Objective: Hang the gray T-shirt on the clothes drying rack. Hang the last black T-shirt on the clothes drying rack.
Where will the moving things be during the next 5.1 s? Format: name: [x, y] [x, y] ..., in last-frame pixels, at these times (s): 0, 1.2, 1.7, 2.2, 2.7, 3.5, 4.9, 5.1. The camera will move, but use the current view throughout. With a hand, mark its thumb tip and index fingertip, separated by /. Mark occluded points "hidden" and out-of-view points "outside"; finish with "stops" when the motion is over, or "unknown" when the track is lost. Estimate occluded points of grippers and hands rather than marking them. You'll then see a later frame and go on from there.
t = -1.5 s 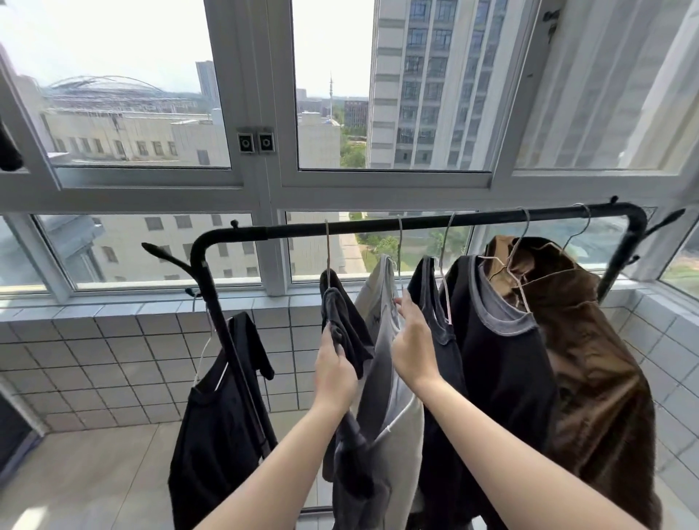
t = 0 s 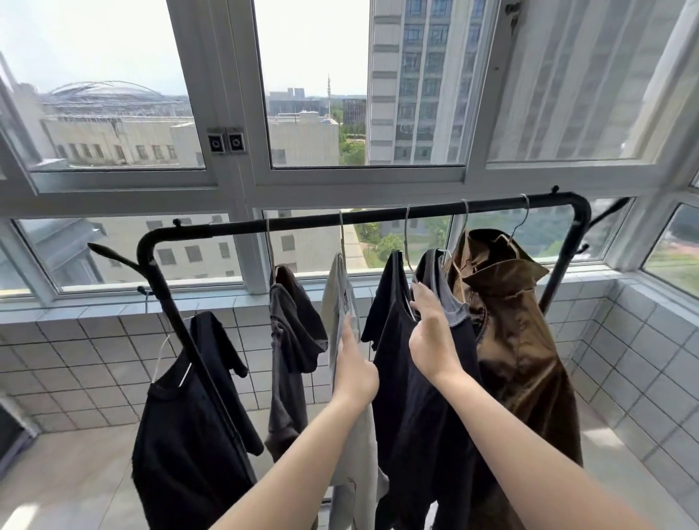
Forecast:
black T-shirt on hanger: [191, 437] [191, 437] [150, 479] [136, 432] [115, 436] [22, 479] [242, 509] [244, 463]
light gray shirt on hanger: [352, 410] [303, 353] stops
dark navy T-shirt on hanger: [410, 404] [398, 359] stops
left hand: [359, 368]/[349, 310] [151, 399]/[130, 384] [129, 408]/[144, 395] [81, 391]/[84, 406] [58, 381]/[50, 401] outside [176, 363]/[171, 330] [183, 351]/[186, 328]
right hand: [424, 332]/[415, 284] [192, 346]/[181, 340] [179, 363]/[174, 358] [142, 352]/[160, 329] [136, 338]/[131, 322] [78, 359]/[96, 341] [196, 360]/[183, 374] [196, 328]/[184, 335]

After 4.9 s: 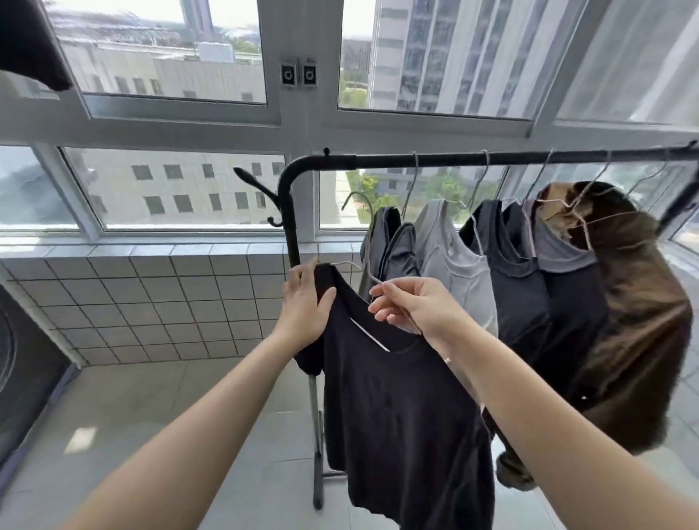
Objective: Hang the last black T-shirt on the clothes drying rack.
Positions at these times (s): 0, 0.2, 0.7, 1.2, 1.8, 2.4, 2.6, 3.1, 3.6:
black T-shirt on hanger: [399, 415] [395, 378] [365, 347] [352, 357] [357, 366] [362, 387] [353, 320] stops
dark gray T-shirt on hanger: [391, 249] [391, 249] [391, 249] [414, 307] [427, 307] [433, 302] [454, 302] [489, 297] [502, 308]
light gray shirt on hanger: [457, 279] [457, 279] [457, 279] [457, 279] [457, 279] [457, 279] [463, 343] [480, 327] [494, 336]
left hand: [331, 289]/[317, 259] [345, 277]/[336, 258] [372, 263]/[374, 266] [375, 285]/[373, 276] [364, 284]/[373, 276] [380, 290]/[374, 246] [423, 276]/[418, 235] [429, 294]/[416, 257] [431, 300]/[421, 262]
right hand: [382, 283]/[371, 295] [381, 254]/[365, 260] [370, 224]/[357, 225] [400, 272]/[400, 230] [428, 287]/[429, 240] [427, 273]/[436, 244] [463, 262]/[467, 224] [507, 283]/[497, 240] [510, 286]/[503, 243]

